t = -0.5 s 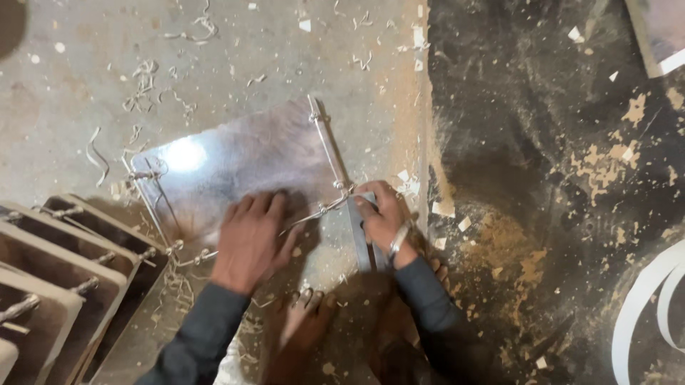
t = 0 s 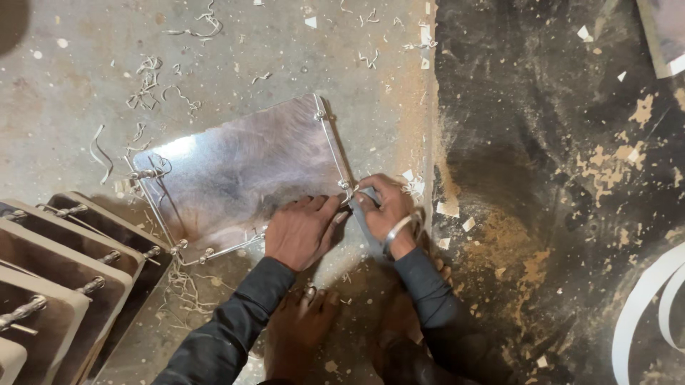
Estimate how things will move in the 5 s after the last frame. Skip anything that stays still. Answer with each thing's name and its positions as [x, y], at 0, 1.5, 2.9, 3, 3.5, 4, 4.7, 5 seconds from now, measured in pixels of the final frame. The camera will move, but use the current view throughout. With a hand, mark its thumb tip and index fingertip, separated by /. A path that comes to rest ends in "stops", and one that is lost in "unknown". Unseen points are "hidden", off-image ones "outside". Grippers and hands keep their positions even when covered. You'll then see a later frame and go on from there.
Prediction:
glossy marbled shelf board with metal rails: [244, 174] [244, 173] [255, 183] stops
flat slotted metal scraper blade: [369, 219] [362, 158] [376, 213] [373, 219] [366, 222] [363, 220] [379, 194] [380, 165]
left hand: [342, 216]/[334, 202] [355, 230]/[336, 201] [325, 263]/[319, 253] [322, 268]/[316, 254] [344, 238]/[337, 219] stops
right hand: [359, 197]/[361, 189] [338, 147]/[339, 139] [358, 182]/[361, 174] [357, 189]/[361, 182] [360, 185]/[361, 180] [361, 184]/[364, 178] [359, 165]/[363, 158] [359, 164]/[362, 152]

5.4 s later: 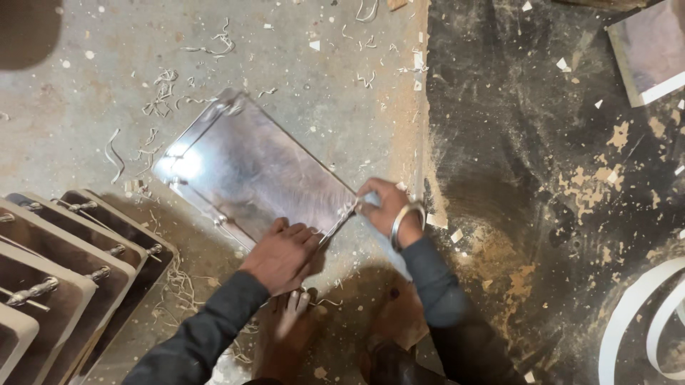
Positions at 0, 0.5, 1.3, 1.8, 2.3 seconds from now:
glossy marbled shelf board with metal rails: [255, 175] [251, 180] [250, 183] [253, 180] [245, 132]
flat slotted metal scraper blade: [384, 230] [375, 237] [341, 175] [391, 179] [383, 186]
left hand: [308, 265]/[315, 237] [330, 251]/[325, 237] [327, 246]/[324, 236] [329, 245]/[327, 234] [297, 205]/[303, 195]
right hand: [355, 207]/[358, 201] [352, 216]/[355, 211] [323, 176]/[317, 164] [371, 140]/[378, 129] [378, 183]/[389, 140]

